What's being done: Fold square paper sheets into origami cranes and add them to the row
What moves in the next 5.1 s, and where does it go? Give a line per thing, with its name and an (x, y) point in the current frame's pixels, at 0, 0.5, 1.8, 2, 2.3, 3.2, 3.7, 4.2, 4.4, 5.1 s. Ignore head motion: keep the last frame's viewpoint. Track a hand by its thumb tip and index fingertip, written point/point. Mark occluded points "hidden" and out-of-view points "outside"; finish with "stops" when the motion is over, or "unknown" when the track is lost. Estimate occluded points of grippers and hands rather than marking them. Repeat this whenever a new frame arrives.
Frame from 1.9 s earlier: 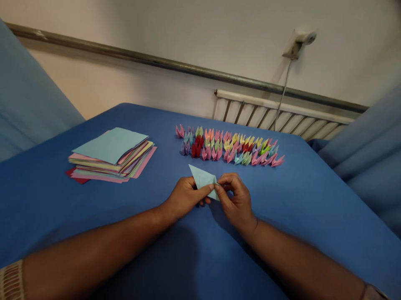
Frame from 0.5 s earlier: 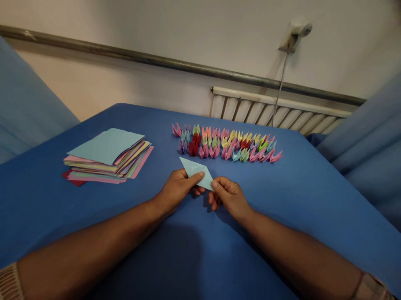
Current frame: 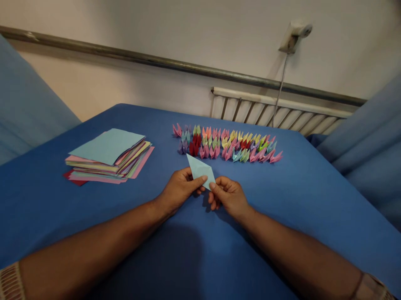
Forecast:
light blue folded origami paper: (201, 172) (208, 183) (213, 183) (213, 182) (212, 179) (209, 182) (208, 183) (205, 169) (206, 170) (209, 177)
left hand: (209, 177)/(206, 178) (212, 185)/(209, 174) (210, 185)/(212, 185) (210, 184)/(209, 183) (211, 182)/(206, 176) (214, 193)/(209, 182) (210, 185)/(208, 186) (208, 181)/(208, 174) (211, 182)/(209, 177) (212, 189)/(210, 187)
right hand: (209, 183)/(210, 192) (210, 181)/(214, 187) (219, 176)/(212, 187) (214, 181)/(214, 188) (211, 182)/(214, 186) (213, 178)/(216, 189) (213, 177)/(215, 190) (208, 182)/(209, 184) (208, 182)/(210, 189) (220, 171)/(213, 189)

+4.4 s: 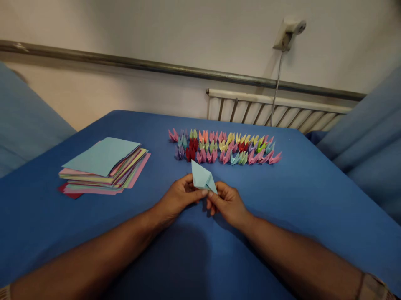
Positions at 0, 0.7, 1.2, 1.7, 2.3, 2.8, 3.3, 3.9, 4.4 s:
light blue folded origami paper: (203, 178) (206, 184) (201, 180) (200, 180) (201, 180) (200, 179) (201, 180) (200, 180) (205, 185)
left hand: (208, 190)/(207, 184) (210, 197)/(208, 194) (201, 178)/(203, 178) (200, 178)/(200, 176) (199, 178)/(200, 176) (198, 178)/(199, 175) (200, 178)/(201, 175) (198, 178)/(198, 174) (204, 181)/(202, 179)
right hand: (206, 190)/(208, 196) (218, 178)/(212, 196) (225, 177)/(215, 186) (213, 184)/(214, 187) (214, 185)/(213, 187) (212, 187)/(213, 188) (213, 186)/(212, 187) (214, 187)/(213, 184) (211, 191)/(215, 182)

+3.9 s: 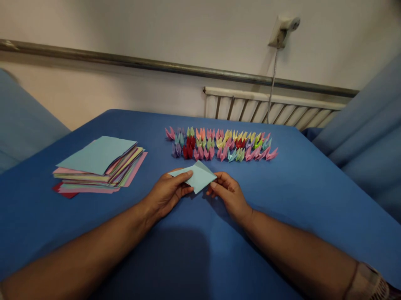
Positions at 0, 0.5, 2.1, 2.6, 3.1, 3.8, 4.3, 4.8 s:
light blue folded origami paper: (197, 177) (202, 182) (199, 192) (205, 182) (202, 190) (205, 191) (203, 197) (202, 196)
left hand: (195, 175)/(195, 172) (200, 178)/(199, 176) (203, 181)/(202, 193) (192, 172)/(205, 182) (207, 189)/(207, 189) (208, 186)/(203, 190) (210, 194)/(201, 196) (209, 196)/(201, 195)
right hand: (210, 183)/(209, 180) (207, 187)/(211, 179) (205, 186)/(210, 191) (210, 179)/(214, 187) (204, 187)/(209, 192) (207, 183)/(211, 193) (207, 186)/(208, 190) (220, 173)/(215, 187)

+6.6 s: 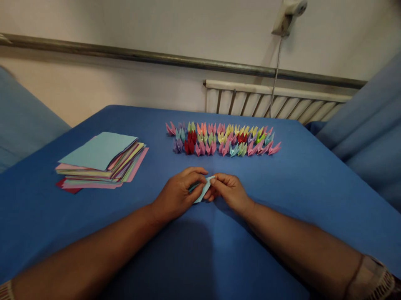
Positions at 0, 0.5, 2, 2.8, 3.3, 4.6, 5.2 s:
light blue folded origami paper: (202, 190) (200, 191) (197, 194) (196, 194) (203, 197) (192, 166) (204, 181)
left hand: (203, 185)/(208, 184) (207, 184)/(205, 186) (211, 183)/(202, 185) (210, 183)/(202, 186) (211, 188)/(206, 190) (193, 164)/(190, 164) (207, 180)/(204, 180)
right hand: (207, 180)/(205, 186) (208, 178)/(205, 186) (210, 178)/(206, 184) (216, 172)/(209, 183) (210, 177)/(212, 183) (203, 184)/(202, 182) (207, 179)/(210, 183)

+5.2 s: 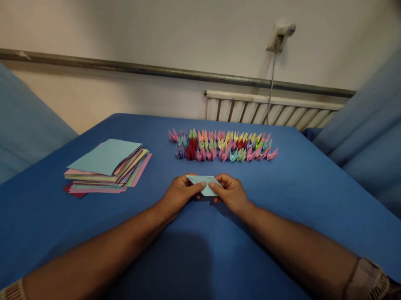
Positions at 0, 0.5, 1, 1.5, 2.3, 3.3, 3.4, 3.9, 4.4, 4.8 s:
light blue folded origami paper: (206, 185) (206, 190) (207, 186) (208, 185) (211, 181) (211, 181) (209, 177) stops
left hand: (209, 184)/(206, 185) (206, 185)/(203, 184) (201, 181)/(202, 178) (206, 183)/(203, 185) (203, 180)/(206, 172) (208, 191)/(210, 185) (206, 187)/(207, 182) (205, 182)/(205, 181) (206, 185)/(205, 186) (207, 185)/(205, 186)
right hand: (208, 183)/(212, 187) (206, 187)/(208, 192) (208, 182)/(211, 187) (209, 182)/(213, 185) (211, 178)/(212, 181) (212, 179)/(212, 176) (215, 177)/(215, 166) (211, 186)/(210, 180) (210, 186)/(211, 179) (209, 186)/(212, 185)

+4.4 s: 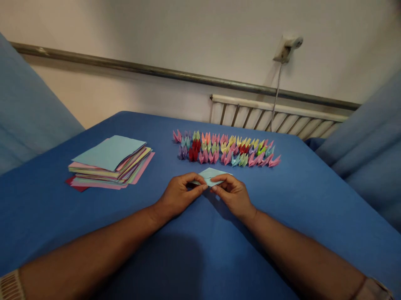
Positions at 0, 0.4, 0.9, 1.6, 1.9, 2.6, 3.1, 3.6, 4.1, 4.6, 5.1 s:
light blue folded origami paper: (210, 177) (210, 178) (210, 179) (209, 183) (209, 183) (208, 184) (208, 185) (211, 188) stops
left hand: (207, 187)/(206, 188) (209, 187)/(206, 188) (207, 185)/(205, 186) (208, 188)/(205, 186) (209, 190)/(207, 183) (209, 188)/(204, 189) (209, 186)/(204, 188) (213, 190)/(207, 192) (210, 189)/(207, 189) (210, 187)/(207, 178) (207, 185)/(206, 180)
right hand: (211, 188)/(213, 182) (210, 188)/(213, 187) (212, 184)/(217, 186) (211, 189)/(219, 166) (211, 186)/(218, 168) (210, 188)/(217, 169) (210, 187)/(218, 169) (208, 189)/(211, 189) stops

